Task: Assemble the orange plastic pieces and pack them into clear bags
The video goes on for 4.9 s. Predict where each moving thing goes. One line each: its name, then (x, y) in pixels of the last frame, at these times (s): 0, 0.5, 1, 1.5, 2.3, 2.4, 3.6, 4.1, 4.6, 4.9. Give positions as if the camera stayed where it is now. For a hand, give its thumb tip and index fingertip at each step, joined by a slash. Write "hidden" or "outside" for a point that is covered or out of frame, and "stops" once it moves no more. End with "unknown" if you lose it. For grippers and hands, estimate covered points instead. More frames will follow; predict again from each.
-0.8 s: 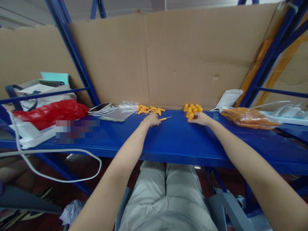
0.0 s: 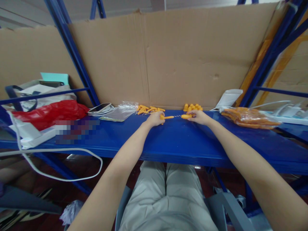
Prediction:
orange plastic corkscrew sleeve: (186, 117) (185, 116) (183, 116) stops
left hand: (163, 121)/(164, 117) (163, 121)/(165, 117) (164, 121)/(166, 117) (165, 121)/(166, 117) (166, 121)/(167, 117) (166, 121)/(167, 117) (167, 120)/(167, 116) (170, 119)/(167, 116) stops
right hand: (185, 118)/(184, 115) (184, 117)/(183, 114) (183, 117)/(181, 111) (182, 117)/(181, 112) (181, 112)/(183, 116) (182, 111)/(183, 116) (180, 116)/(181, 117) (182, 113)/(182, 118) (181, 114)/(182, 120) (182, 110)/(183, 121)

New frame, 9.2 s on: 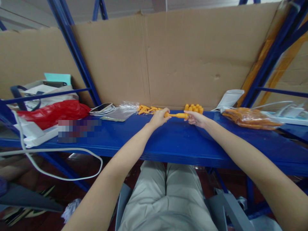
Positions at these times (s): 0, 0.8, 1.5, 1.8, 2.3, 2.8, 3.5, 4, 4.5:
orange T-handle corkscrew: (171, 116) (171, 115) (172, 115) (169, 114) (179, 112) stops
orange T-handle corkscrew: hidden hidden hidden hidden hidden (150, 113) (157, 117) (159, 119) (160, 119)
left hand: (169, 117)/(169, 114) (169, 117)/(170, 114) (170, 116)/(171, 113) (167, 116)/(168, 113) (152, 117)/(153, 106) (152, 118)/(156, 114) (162, 118)/(164, 118) (154, 121)/(156, 119) (158, 122)/(157, 119)
right hand: (182, 110)/(185, 117) (182, 109)/(186, 116) (184, 110)/(186, 116) (180, 112)/(180, 116) (185, 116)/(183, 114) (190, 116)/(186, 115) (191, 118)/(186, 111) (188, 117)/(184, 114) (186, 117)/(186, 114)

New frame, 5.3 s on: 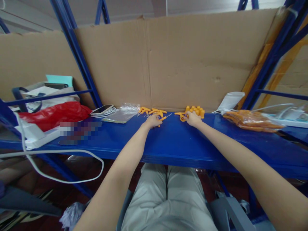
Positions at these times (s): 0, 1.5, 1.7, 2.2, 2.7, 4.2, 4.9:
orange plastic corkscrew sleeve: (188, 114) (187, 115) (185, 114) (183, 117) (179, 117) stops
left hand: (161, 123)/(159, 122) (162, 121)/(163, 117) stops
right hand: (183, 116)/(185, 115) (182, 115)/(182, 116) (182, 115)/(183, 115) (183, 119)/(180, 114) (180, 119)/(176, 114) (177, 115)/(178, 117) (178, 114)/(178, 119)

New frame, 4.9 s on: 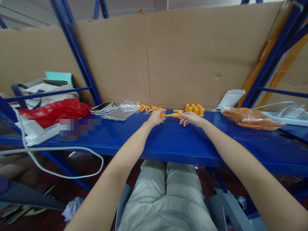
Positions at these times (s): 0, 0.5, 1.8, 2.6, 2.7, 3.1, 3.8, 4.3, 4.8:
orange T-handle corkscrew: (167, 116) (166, 115) (166, 115) (166, 115) (166, 115) (166, 116) (166, 115) (173, 113) (174, 112)
left hand: (164, 119)/(165, 114) (164, 119)/(165, 115) (164, 119)/(164, 114) (164, 119)/(164, 115) (164, 119)/(164, 115) (164, 119)/(165, 115) (162, 115)/(166, 115) (170, 114)/(174, 113) (155, 115)/(161, 110)
right hand: (177, 112)/(177, 117) (178, 114)/(177, 114) (176, 109)/(176, 115) (178, 107)/(178, 119) (179, 108)/(177, 118) (178, 112)/(176, 115) (183, 118)/(178, 114) stops

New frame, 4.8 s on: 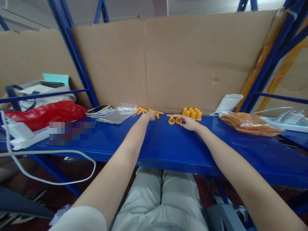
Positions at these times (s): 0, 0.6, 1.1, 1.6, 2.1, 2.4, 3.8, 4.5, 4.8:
orange T-handle corkscrew: hidden (153, 112) (153, 118) (153, 120) (156, 118) (162, 120) (163, 118) stops
orange plastic corkscrew sleeve: hidden hidden (193, 116) (195, 115) (192, 117) (190, 111) (175, 117) stops
left hand: (153, 118)/(159, 113) (155, 107)/(158, 107) (158, 118)/(162, 113) (151, 122)/(151, 117) (153, 122)/(154, 118) (159, 124)/(160, 119) (160, 121)/(162, 116) stops
right hand: (181, 124)/(176, 118) (183, 120)/(179, 115) (190, 120)/(189, 112) (192, 117)/(191, 114) (188, 120)/(192, 117) (188, 115)/(187, 107) (175, 119)/(172, 116) (175, 119)/(176, 116) (174, 112)/(175, 115)

